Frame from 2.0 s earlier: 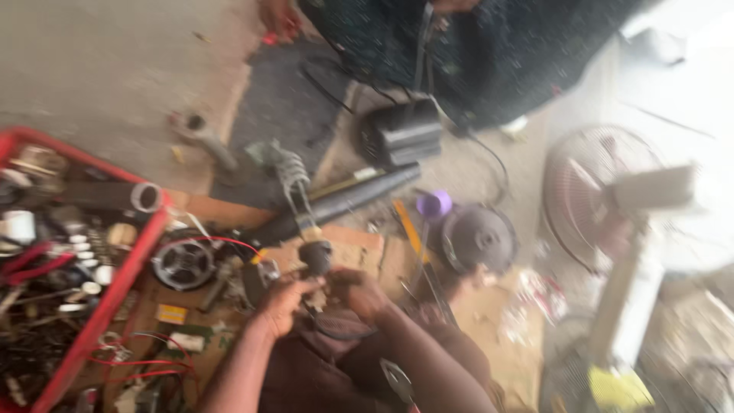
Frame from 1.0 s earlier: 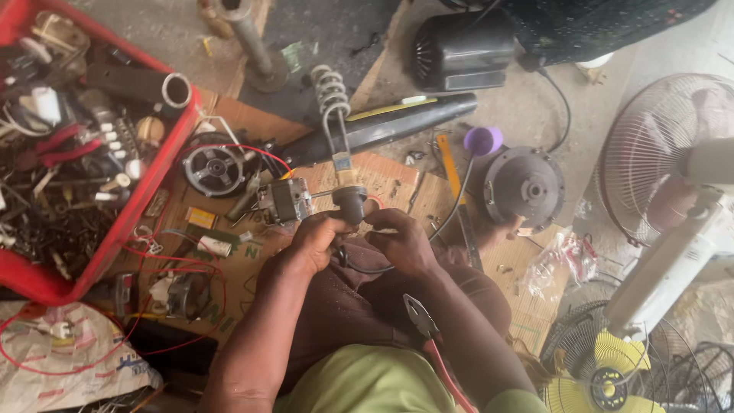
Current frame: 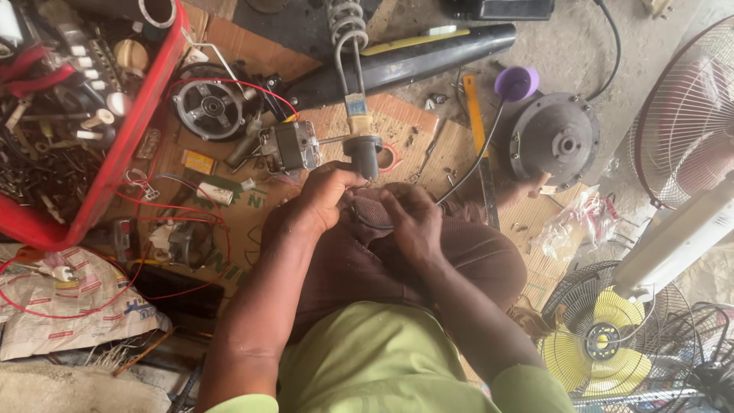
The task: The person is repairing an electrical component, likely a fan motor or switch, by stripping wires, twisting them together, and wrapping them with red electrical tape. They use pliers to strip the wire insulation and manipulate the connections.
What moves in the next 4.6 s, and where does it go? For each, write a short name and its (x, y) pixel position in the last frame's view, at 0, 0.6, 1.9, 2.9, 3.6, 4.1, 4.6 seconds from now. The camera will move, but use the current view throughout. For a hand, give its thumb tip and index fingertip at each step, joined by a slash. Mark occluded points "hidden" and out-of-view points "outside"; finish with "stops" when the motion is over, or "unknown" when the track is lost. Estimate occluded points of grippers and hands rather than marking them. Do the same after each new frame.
left hand: (364, 174)/(362, 165) (364, 175)/(361, 168) (359, 177)/(361, 169) (364, 183)/(364, 175) (361, 181)/(355, 176) (363, 182)/(358, 177) (366, 186)/(362, 183)
right hand: (387, 191)/(386, 188) (378, 194)/(374, 190) (374, 183)/(369, 179) (391, 192)/(386, 180) (380, 203)/(373, 187) (376, 185)/(372, 183) (377, 184)/(372, 189)

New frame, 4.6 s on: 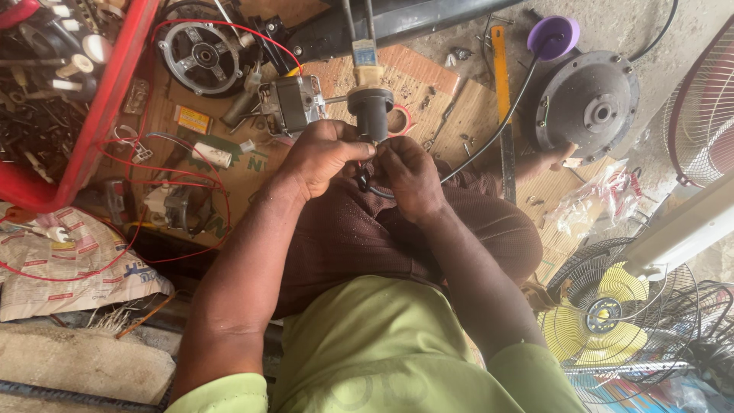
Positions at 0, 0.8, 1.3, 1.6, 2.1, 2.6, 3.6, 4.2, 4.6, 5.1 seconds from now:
metal coil immersion heater with black base: (364, 53) (356, 51) (355, 47) (356, 47) (354, 40) (325, 28) (318, 22) (316, 21) (316, 21) (329, 21)
black power cord: (464, 164) (463, 165) (463, 165) (468, 161) (471, 158) (415, 190) (432, 167) (439, 167) (438, 164) (453, 166)
left hand: (371, 149)/(367, 146) (365, 149)/(363, 145) (367, 140)/(368, 140) (358, 146)/(363, 134) (354, 142)/(355, 128) (317, 158)/(325, 144) (308, 125)/(317, 105) (308, 125)/(318, 106) (305, 120)/(314, 107) (322, 120)/(330, 115)
right hand: (384, 147)/(378, 153) (369, 167)/(374, 146) (381, 149)/(378, 146) (379, 152)/(376, 151) (383, 149)/(381, 131) (323, 143)/(328, 133) (289, 152)/(289, 143) (317, 147)/(321, 133) (300, 147)/(297, 143) (336, 146)/(334, 139)

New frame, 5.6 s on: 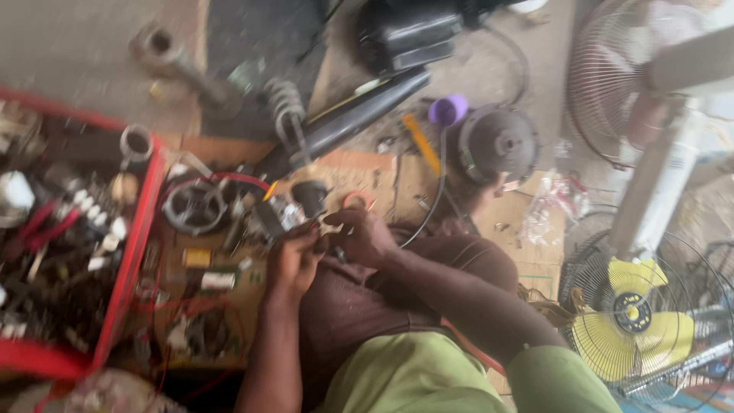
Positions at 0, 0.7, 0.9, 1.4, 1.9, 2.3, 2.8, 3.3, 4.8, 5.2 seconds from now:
red-handled pliers: (461, 337) (461, 337) (461, 337) (461, 337) (468, 302) (465, 263) (399, 227) (384, 237) (411, 228) (394, 233)
right hand: (327, 238)/(328, 221) (341, 216)/(336, 220) (329, 229)/(326, 217) (381, 234)/(374, 237) (492, 341)/(508, 348) (480, 303)/(461, 270) (429, 253)/(418, 237) (420, 253)/(417, 237) (441, 266)/(428, 241) (422, 258)/(407, 242)

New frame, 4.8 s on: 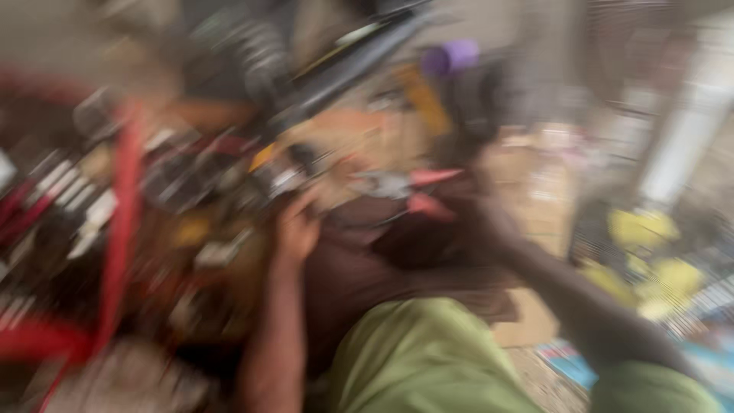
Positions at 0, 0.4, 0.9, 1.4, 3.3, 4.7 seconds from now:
metal coil immersion heater with black base: (281, 112) (288, 113) (288, 112) (271, 103) (265, 104) (284, 138)
black power cord: hidden (427, 185) (427, 184) (402, 212) (385, 190) (417, 177)
red-handled pliers: (413, 188) (386, 197) (390, 198) (440, 283) (469, 289) (469, 289)
left hand: (318, 186)/(322, 173) (318, 185)/(314, 181) (321, 186)/(316, 181) (296, 187)/(296, 181) (278, 188)/(280, 187) (303, 224)/(303, 223)
right hand: (445, 226)/(432, 201) (425, 219)/(409, 203) (435, 217)/(424, 209) (478, 306)/(458, 290) (254, 134)/(243, 140) (354, 185)/(349, 171)

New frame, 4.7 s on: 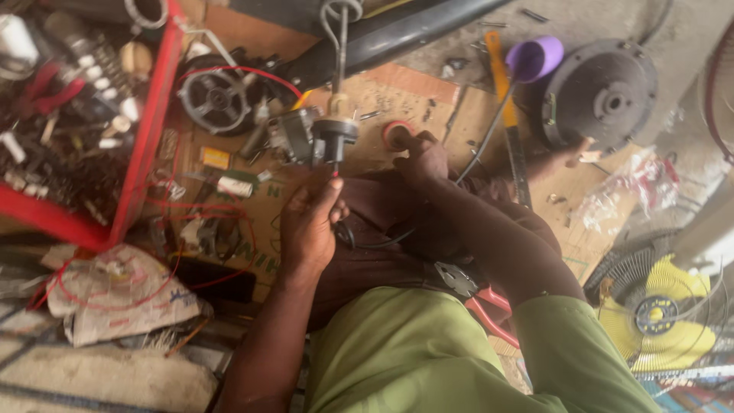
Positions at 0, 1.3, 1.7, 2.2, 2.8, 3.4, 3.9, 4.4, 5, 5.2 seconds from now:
metal coil immersion heater with black base: (338, 83) (319, 80) (320, 78) (312, 74) (318, 62) (315, 61) (312, 62) (298, 84) (341, 53) (409, 72)
black power cord: (468, 168) (463, 172) (469, 165) (472, 156) (467, 152) (461, 145) (473, 138) (467, 143) (451, 151) (459, 149)
roll of red electrical tape: (397, 135) (355, 180) (355, 182) (295, 159) (337, 160) (341, 161) (333, 153) (297, 162) (313, 151) (349, 180)
left hand: (334, 181)/(334, 180) (326, 182)/(341, 183) (329, 182)/(342, 192) (323, 184)/(334, 180) (321, 147)/(327, 145) (333, 144)/(334, 147) (326, 158)/(336, 155) (317, 161)/(334, 178) (313, 153)/(332, 167) (330, 166)/(346, 178)
right hand: (395, 151)/(394, 134) (372, 169)/(359, 177) (373, 176)/(365, 179) (282, 172)/(268, 144) (348, 174)/(337, 152) (343, 173)/(336, 159) (331, 151)/(319, 127) (301, 110)/(301, 99) (333, 114)/(310, 102) (388, 111)/(368, 98)

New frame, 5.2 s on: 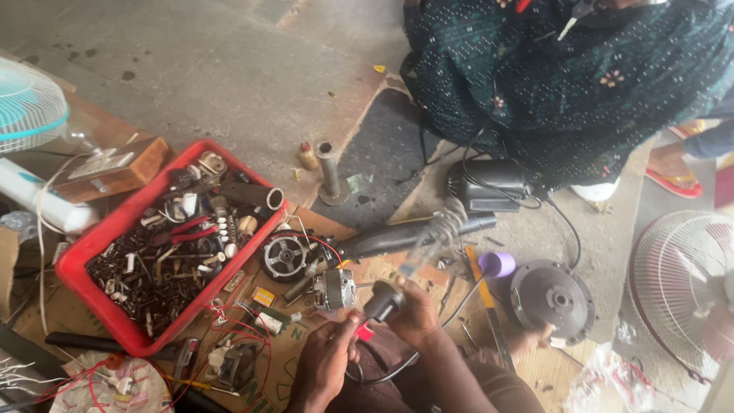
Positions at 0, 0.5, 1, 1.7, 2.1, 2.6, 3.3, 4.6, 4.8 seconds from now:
metal coil immersion heater with black base: (415, 262) (429, 308) (416, 296) (402, 292) (399, 290) (397, 293) (405, 295) (413, 289) (407, 292)
black power cord: (450, 319) (452, 334) (449, 326) (439, 346) (438, 331) (435, 344) (436, 345) (443, 329) (442, 342)
roll of red electrical tape: (364, 333) (371, 357) (367, 351) (367, 358) (372, 340) (348, 333) (367, 352) (364, 328) (349, 330)
left hand: (351, 318)/(361, 333) (370, 340)/(366, 344) (359, 340)/(358, 345) (351, 346)/(353, 343) (351, 345)/(355, 336) (350, 334)/(353, 348) (366, 341)/(353, 345) (357, 341)/(360, 343) (351, 334)/(351, 343)
right hand: (399, 282)/(386, 276) (411, 308)/(399, 310) (402, 340)/(399, 339) (373, 377)/(374, 360) (385, 329)/(388, 322) (369, 367)/(368, 350) (368, 369)/(370, 359) (393, 309)/(387, 310) (378, 348)/(377, 345)

